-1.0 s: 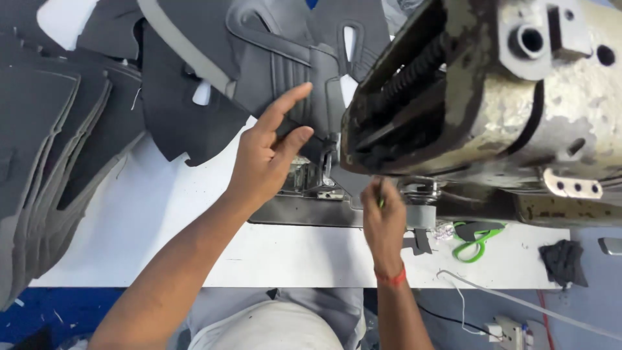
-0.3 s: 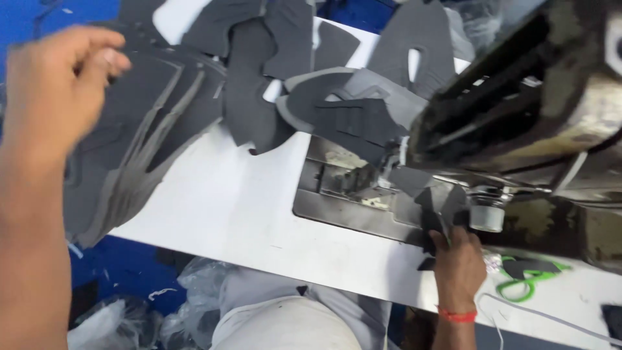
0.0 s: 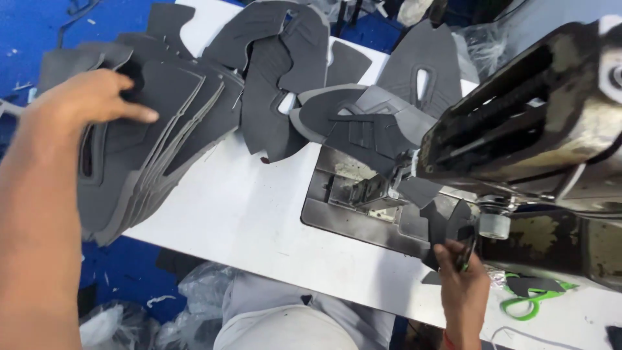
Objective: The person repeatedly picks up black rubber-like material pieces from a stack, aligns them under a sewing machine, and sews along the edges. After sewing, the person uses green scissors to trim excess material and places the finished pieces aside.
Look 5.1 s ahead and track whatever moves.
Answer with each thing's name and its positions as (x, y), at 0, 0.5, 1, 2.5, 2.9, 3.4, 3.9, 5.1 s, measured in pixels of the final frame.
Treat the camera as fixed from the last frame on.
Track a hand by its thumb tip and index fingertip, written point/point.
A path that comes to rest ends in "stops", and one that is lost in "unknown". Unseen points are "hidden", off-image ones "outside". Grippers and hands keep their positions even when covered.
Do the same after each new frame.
black shoe upper panel: (131, 136) (143, 153) (250, 188) (361, 253) (365, 247) (368, 228) (373, 209) (392, 182)
small black overlay piece: (439, 233) (434, 249) (466, 269) (393, 281) (391, 268) (397, 240) (401, 227) hidden
small green thread snips: (467, 253) (454, 274) (510, 311) (422, 273) (424, 264) (429, 232) (431, 207) hidden
left hand: (150, 113)/(126, 87) (164, 130)/(121, 102) (225, 175)/(224, 159) (355, 268)/(352, 255) (358, 265)/(357, 252) (370, 248)/(371, 234) (371, 227)/(360, 221) (393, 185)/(379, 180)
right hand: (439, 249)/(446, 245) (425, 263)/(429, 264) (466, 286)/(480, 278) (402, 263)/(411, 246) (391, 252)/(419, 242) (388, 228)/(433, 231) (389, 203)/(434, 201) (454, 189)/(434, 164)

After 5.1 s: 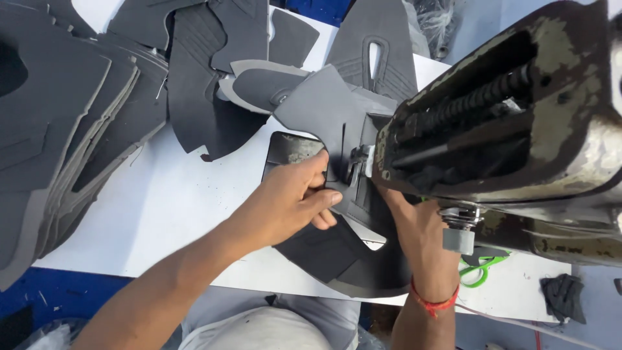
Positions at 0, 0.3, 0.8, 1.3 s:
black shoe upper panel: (340, 185) (344, 178) (350, 171) (343, 194)
left hand: (341, 193)/(325, 186) (342, 175)/(323, 171) (346, 155)/(336, 150) (385, 95)/(369, 60)
right hand: (408, 186)/(386, 160) (402, 174)/(402, 153) (407, 162)/(426, 135) (404, 164)/(421, 143)

